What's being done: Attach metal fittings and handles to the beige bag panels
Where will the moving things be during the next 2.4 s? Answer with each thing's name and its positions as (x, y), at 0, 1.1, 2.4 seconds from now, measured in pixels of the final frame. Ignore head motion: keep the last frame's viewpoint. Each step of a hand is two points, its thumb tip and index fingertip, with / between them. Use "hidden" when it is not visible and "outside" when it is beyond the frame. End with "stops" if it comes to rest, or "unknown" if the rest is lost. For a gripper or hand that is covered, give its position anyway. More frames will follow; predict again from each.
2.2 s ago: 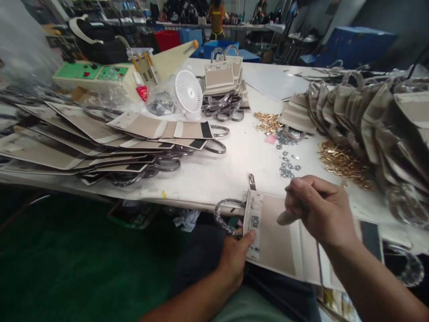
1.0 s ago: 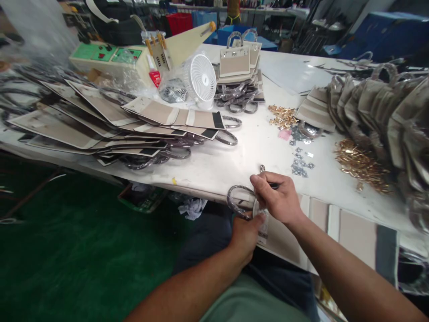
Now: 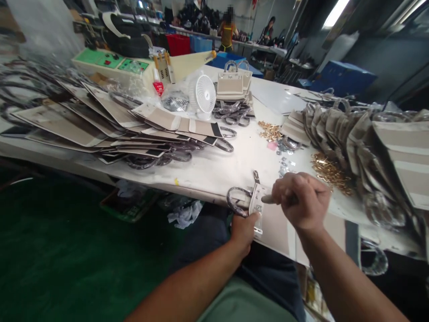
beige bag panel with handles: hidden (308, 231) (305, 221)
right hand: (282, 181)/(283, 202) (264, 191)/(262, 191) (267, 196)/(262, 196)

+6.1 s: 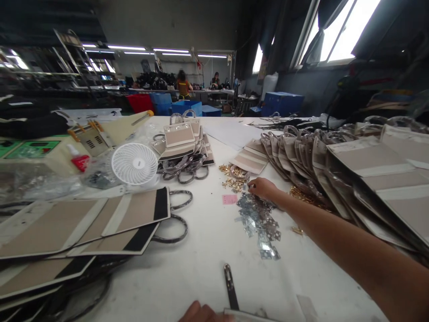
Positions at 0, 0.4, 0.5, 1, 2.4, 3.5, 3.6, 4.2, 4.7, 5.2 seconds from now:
right hand: (251, 191)/(248, 187) (263, 198)/(264, 200) (266, 218)/(268, 221) outside outside outside outside outside outside outside

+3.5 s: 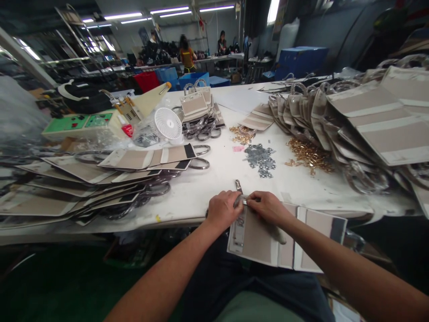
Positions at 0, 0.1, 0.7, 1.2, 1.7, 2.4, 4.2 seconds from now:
hand tool with wrapped handle: (276, 233) (276, 233) (276, 233) (275, 234) (275, 233) (249, 191) (227, 181)
right hand: (249, 202)/(248, 206) (249, 202)/(248, 206) (249, 203)/(249, 207) (247, 204)/(246, 205) (246, 203)/(246, 207) (256, 169)/(256, 174) (215, 182)/(227, 192)

